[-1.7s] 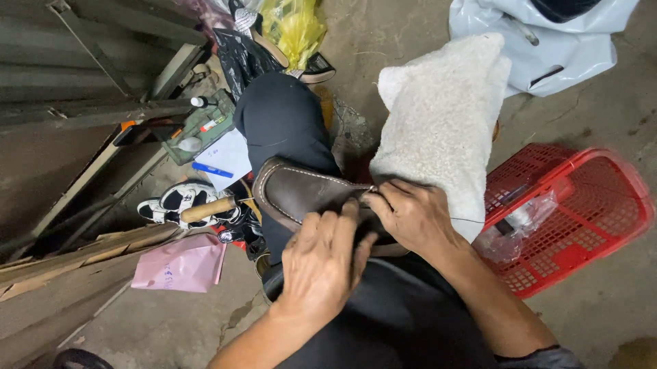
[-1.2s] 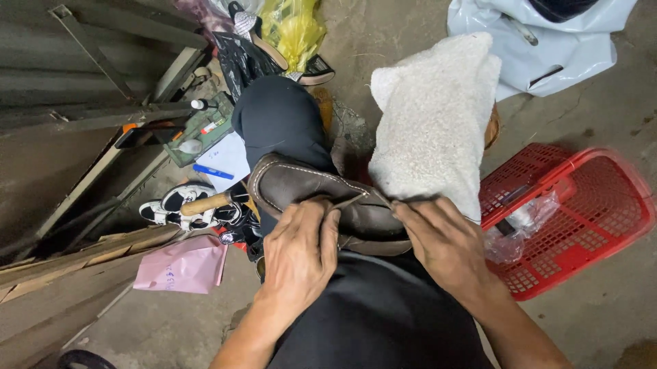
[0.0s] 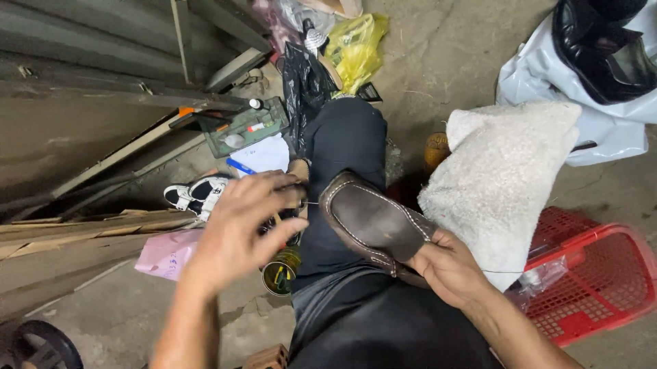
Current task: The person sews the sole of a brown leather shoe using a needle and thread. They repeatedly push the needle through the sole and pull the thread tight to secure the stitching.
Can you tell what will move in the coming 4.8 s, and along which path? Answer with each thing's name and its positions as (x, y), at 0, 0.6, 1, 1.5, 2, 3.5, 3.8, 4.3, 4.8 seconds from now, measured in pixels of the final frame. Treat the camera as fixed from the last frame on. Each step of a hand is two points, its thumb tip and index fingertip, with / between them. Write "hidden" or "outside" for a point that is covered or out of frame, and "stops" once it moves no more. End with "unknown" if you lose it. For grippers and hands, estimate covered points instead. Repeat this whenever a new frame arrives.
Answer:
brown leather shoe: (382, 228) (366, 239) (364, 241) (372, 236) (380, 223) (380, 204) (386, 198) (398, 191) (408, 211)
wooden-handled sewing awl: (277, 202) (261, 197) (255, 200) (282, 198) (297, 194) (290, 173) (275, 168) (271, 182) (340, 162)
thin dark thread: (498, 272) (473, 255) (469, 250) (491, 257) (503, 262) (472, 252) hidden hidden hidden
left hand: (306, 227)/(306, 204) (280, 206)/(297, 204) (275, 208)/(290, 207) (301, 201)/(313, 199) (324, 201)/(331, 201) (337, 198)/(331, 128) (306, 182)/(303, 132) (301, 172)/(309, 167) (367, 158)/(373, 155)
right hand: (404, 242)/(393, 229) (370, 221)/(361, 211) (366, 216)/(356, 208) (377, 214)/(366, 208) (400, 237)/(390, 231) (498, 261)/(484, 256) (441, 211)/(452, 165) (369, 189)/(374, 116) (382, 200)/(389, 127)

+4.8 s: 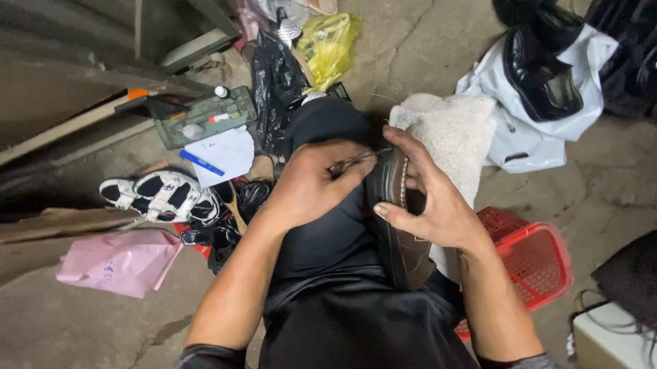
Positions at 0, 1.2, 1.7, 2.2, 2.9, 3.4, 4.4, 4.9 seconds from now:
brown leather shoe: (400, 217) (418, 199) (418, 199) (418, 199) (445, 214) (462, 220) (456, 209) (459, 205)
wooden-handled sewing awl: (341, 167) (236, 152) (314, 139) (351, 139) (385, 147) (421, 183) (425, 178) (412, 178)
thin dark thread: hidden (286, 157) (368, 148) (391, 138) (435, 119) (422, 122) (400, 127) (441, 155)
left hand: (368, 164)/(371, 161) (274, 151)/(281, 142) (350, 133)/(351, 133) (382, 139)/(375, 122) (432, 141)/(442, 107) (452, 181)/(485, 163) (436, 169)/(466, 147) (427, 183)/(432, 174)
right hand: (379, 207)/(387, 133) (438, 256)/(442, 246) (496, 280)/(507, 296) (380, 181)/(415, 118) (426, 218)/(471, 145) (452, 229)/(502, 154) (439, 218)/(499, 151) (443, 211)/(500, 143)

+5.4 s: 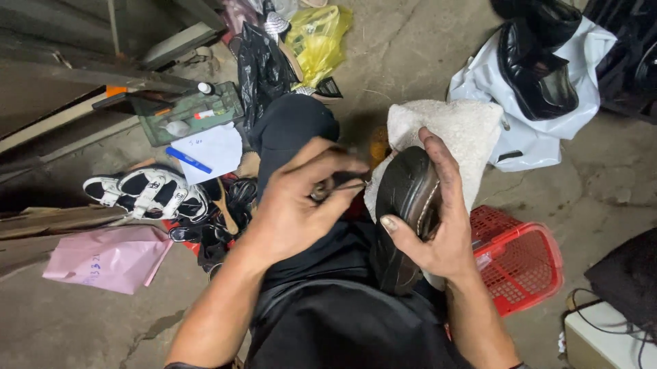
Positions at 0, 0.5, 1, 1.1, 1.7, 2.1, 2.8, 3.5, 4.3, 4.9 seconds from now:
brown leather shoe: (404, 213) (411, 211) (414, 209) (415, 210) (411, 207) (377, 199) (373, 214) (372, 215) (366, 218) (369, 209)
wooden-handled sewing awl: (321, 191) (341, 188) (361, 194) (359, 188) (331, 182) outside (188, 181) (307, 156) (290, 149) (311, 128)
thin dark thread: (372, 179) (385, 184) (383, 179) (393, 169) (391, 163) (211, 210) (404, 250) (403, 257) (401, 249) (427, 261)
left hand: (359, 182)/(367, 167) (370, 200)/(368, 200) (370, 180)/(373, 177) (375, 179)/(391, 160) (361, 188)/(361, 186) (12, 243)/(15, 254) (208, 172)/(213, 157) (324, 159)/(330, 146) (311, 147)/(314, 141) (333, 132)/(332, 136)
right hand: (388, 217)/(431, 144) (389, 215)/(435, 143) (389, 210)/(435, 143) (390, 210)/(437, 144) (379, 206)/(418, 135) (348, 200)/(380, 132) (407, 279)/(402, 258) (411, 268)/(414, 262) (398, 264)/(409, 260) (451, 283)/(460, 299)

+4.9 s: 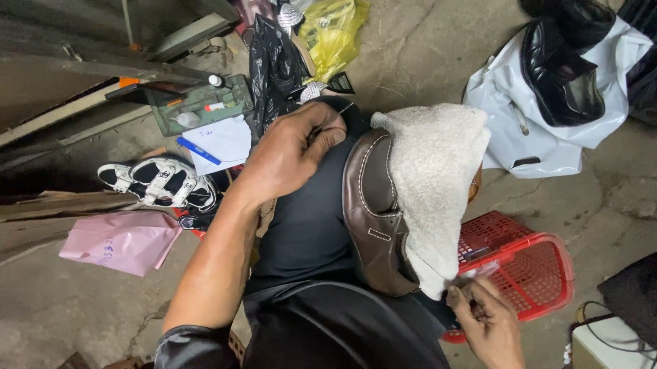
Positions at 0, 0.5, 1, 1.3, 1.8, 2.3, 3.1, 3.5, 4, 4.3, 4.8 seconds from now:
brown leather shoe: (375, 213) (375, 213) (375, 213) (375, 213) (379, 218) (393, 231) (451, 276) (457, 287) (448, 293) (419, 297) (387, 285)
wooden-handled sewing awl: (318, 128) (279, 151) (309, 127) (322, 118) (339, 156) (356, 161) (341, 216) (432, 313) (426, 316) (387, 339) (346, 316)
thin dark thread: (431, 269) (417, 254) (413, 260) (422, 266) (420, 273) (429, 276) hidden hidden (474, 242) stops
left hand: (340, 133)/(339, 137) (301, 151)/(301, 155) (343, 117)/(327, 136) (348, 121)/(332, 137) (380, 166)/(365, 127) (393, 169)/(382, 140) (340, 242)/(360, 201) (394, 326)/(442, 316) (386, 332)/(435, 319) (357, 363)/(396, 336) (311, 337)/(354, 314)
right hand: (454, 293)/(462, 310) (440, 260)/(439, 271) (428, 260)/(423, 271) (450, 272)/(447, 278) (460, 284)/(453, 295) (468, 303)/(463, 296) (466, 316)/(467, 206) (496, 351)/(462, 220) (484, 350)/(445, 222) (456, 361)/(398, 238) (419, 312)/(350, 217)

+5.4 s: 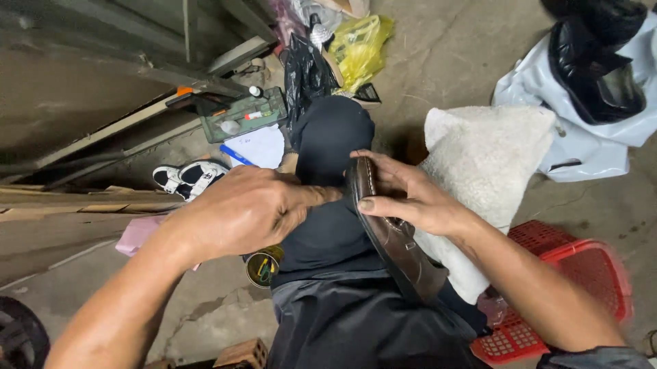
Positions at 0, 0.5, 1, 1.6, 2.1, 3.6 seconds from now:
brown leather shoe: (390, 232) (392, 218) (389, 220) (379, 229) (376, 238) (386, 225)
wooden-handled sewing awl: (313, 196) (331, 176) (327, 176) (312, 189) (271, 211) (301, 214)
thin dark thread: (495, 229) hidden hidden hidden (467, 266) (503, 263)
left hand: (301, 205)/(340, 194) (306, 193)/(343, 190) (316, 189)/(345, 186) (322, 192)/(313, 207) (287, 221)/(300, 208) (418, 235)/(402, 244)
right hand: (362, 205)/(349, 156) (372, 184)/(356, 143) (364, 189)/(354, 144) (340, 203)/(348, 151) (551, 272)/(544, 272) (437, 221)/(441, 230)

